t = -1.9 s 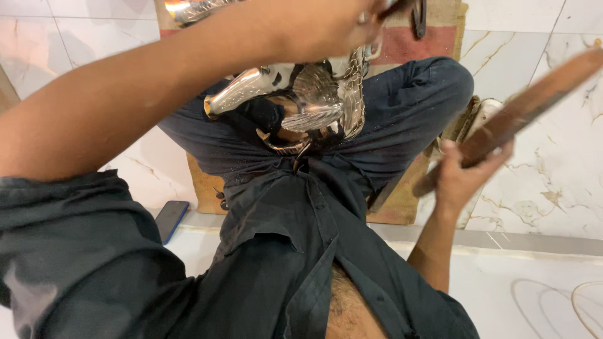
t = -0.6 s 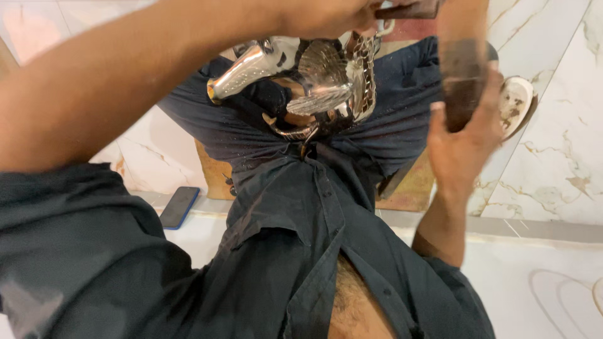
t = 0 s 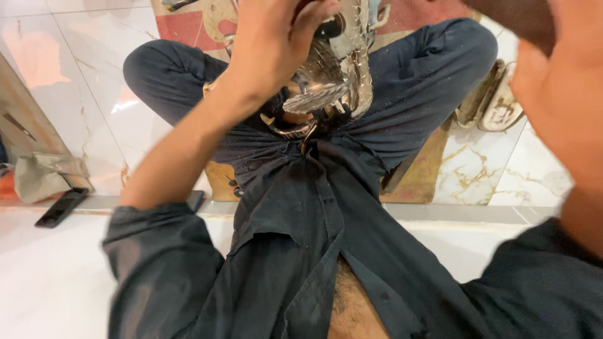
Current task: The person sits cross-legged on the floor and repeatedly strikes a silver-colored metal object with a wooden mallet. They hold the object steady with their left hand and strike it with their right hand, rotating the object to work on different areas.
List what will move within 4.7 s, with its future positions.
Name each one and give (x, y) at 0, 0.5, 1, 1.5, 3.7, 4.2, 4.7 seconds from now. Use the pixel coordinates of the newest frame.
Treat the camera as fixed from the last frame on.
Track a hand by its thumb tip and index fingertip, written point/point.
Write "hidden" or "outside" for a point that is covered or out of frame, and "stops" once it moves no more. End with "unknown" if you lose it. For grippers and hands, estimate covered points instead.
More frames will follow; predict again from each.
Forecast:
wooden mallet stick: (518, 17) (290, 39) (430, 24) (308, 21) (506, 84) (472, 66) (488, 65)
right hand: (541, 61)/(549, 24) (457, 110)/(477, 84) (476, 103)/(506, 75) (467, 99)/(498, 67) (462, 82)/(555, 50) (458, 94)/(512, 58) (481, 111)/(509, 81)

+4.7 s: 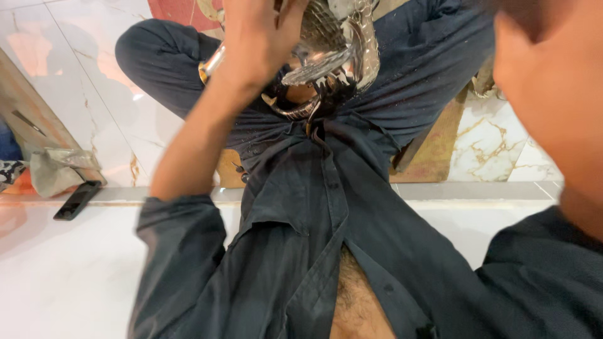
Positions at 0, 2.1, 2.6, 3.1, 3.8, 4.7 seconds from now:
wooden mallet stick: (523, 11) (565, 14) (512, 59) (466, 44) (576, 17) outside
right hand: (515, 70)/(552, 27) (515, 39)/outside (434, 79)/(523, 53) (409, 84)/(474, 42) (465, 53)/(595, 0) outside

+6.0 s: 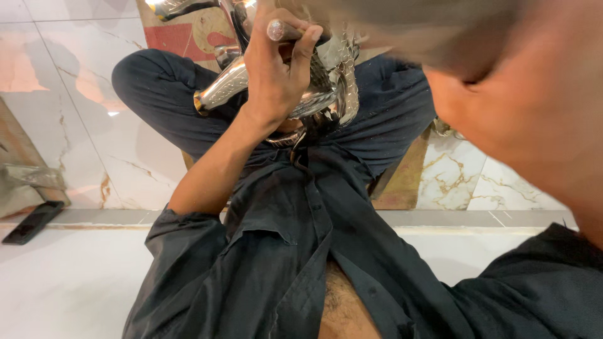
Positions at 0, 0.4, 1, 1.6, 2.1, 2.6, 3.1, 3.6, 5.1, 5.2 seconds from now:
wooden mallet stick: (443, 33) (435, 40) (514, 53) (424, 99) (407, 90) (399, 75) (397, 86) (442, 62) outside outside
small metal chisel: (294, 33) (293, 41) (338, 49) (379, 56) (280, 48) (195, 41) (213, 63) outside outside outside
silver metal animal figurine: (311, 58) (311, 58) (311, 58) (311, 58) (299, 50) (294, 49) (288, 25) (302, 0) stops
left hand: (312, 33)/(292, 23) (317, 41)/(310, 34) (338, 36)/(342, 21) (370, 61)/(361, 62) unknown
right hand: (470, 47)/(421, 15) (474, 47)/outside (480, 75)/(523, 29) (397, 124)/(464, 106) (365, 123)/(401, 86) (359, 106)/(394, 61) (364, 120)/(394, 77) (400, 103)/(447, 48) outside outside

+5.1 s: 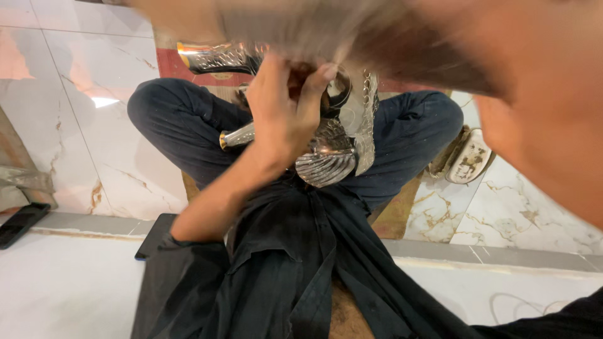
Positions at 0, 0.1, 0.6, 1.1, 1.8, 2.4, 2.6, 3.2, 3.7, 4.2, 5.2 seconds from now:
wooden mallet stick: (405, 42) (445, 45) (485, 113) (512, 147) (557, 60) (492, 43) (491, 41) outside outside (554, 11) (426, 98)
small metal chisel: (301, 73) (318, 67) (411, 31) (404, 80) (350, 36) (295, 53) (293, 56) (297, 58) (314, 23) (365, 1) (385, 45)
left hand: (330, 69)/(311, 59) (339, 68)/(331, 49) (385, 64)/(416, 22) (375, 88)/(377, 76) (349, 54)/(356, 31) (322, 55)/(304, 47) (319, 58)/(296, 51) (321, 55)/(299, 46) (333, 40)/(318, 23) (362, 42)/(366, 11) (368, 75)/(403, 26)
right hand: (490, 92)/(508, 48) (502, 90)/(527, 44) (421, 145)/(472, 115) (452, 143)/(511, 130) (507, 99)/(524, 86) (498, 101)/(513, 75) (493, 100)/(506, 71) (480, 28)/outside outside (526, 43)/outside (426, 132)/(470, 78)

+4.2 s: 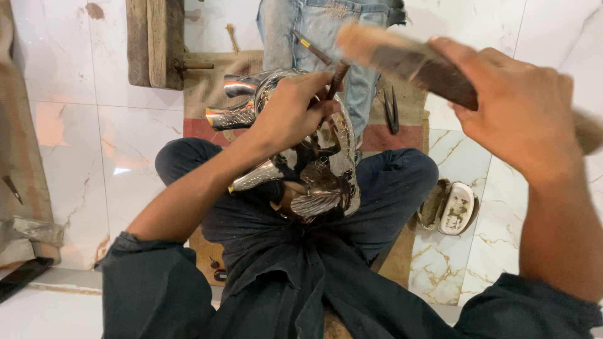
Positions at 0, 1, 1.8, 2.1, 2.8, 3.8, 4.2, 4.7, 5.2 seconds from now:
wooden mallet stick: (457, 83) (396, 149) (445, 131) (428, 118) (330, 111) (472, 107) (475, 171) (421, 195) (473, 186)
small metal chisel: (335, 81) (352, 108) (351, 118) (328, 112) (293, 131) (340, 111) (369, 140) (364, 132) (369, 125)
left hand: (336, 106)/(337, 87) (343, 128)/(362, 95) (337, 138)/(353, 117) (325, 130)/(334, 103) (311, 130)/(299, 125) (340, 129)/(340, 107) (351, 151)/(370, 136) (354, 144)/(366, 134) (346, 138)/(366, 118)
right hand: (448, 103)/(438, 42) (400, 177)/(426, 132) (423, 160)/(459, 121) (424, 140)/(440, 84) (395, 136)/(363, 103) (451, 127)/(456, 88) (418, 180)/(477, 160) (395, 201)/(440, 189) (420, 180)/(480, 159)

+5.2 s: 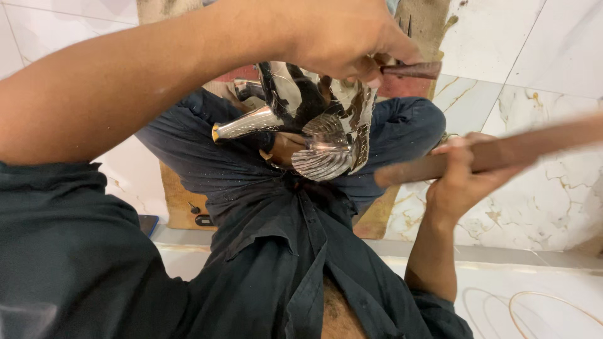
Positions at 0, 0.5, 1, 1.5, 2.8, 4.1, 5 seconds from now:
wooden mallet stick: (499, 153) (495, 63) (399, 43) (326, 29) (528, 38) (415, 149) (419, 111)
small metal chisel: (407, 71) (381, 34) (322, 45) (290, 69) (383, 26) hidden outside
silver metal animal figurine: (316, 92) (316, 92) (316, 92) (316, 92) (316, 92) hidden (302, 83)
left hand: (374, 85)/(405, 61) (360, 64)/(384, 26) (331, 56)/(319, 38) (316, 65)/(296, 54) (383, 48)/(391, 18) unknown
right hand: (440, 141)/(514, 124) (487, 103)/(545, 45) (496, 74)/(504, 62) (475, 85)/(485, 67) (487, 71)/(502, 35) (385, 165)/(431, 144) (417, 149)/(451, 96)

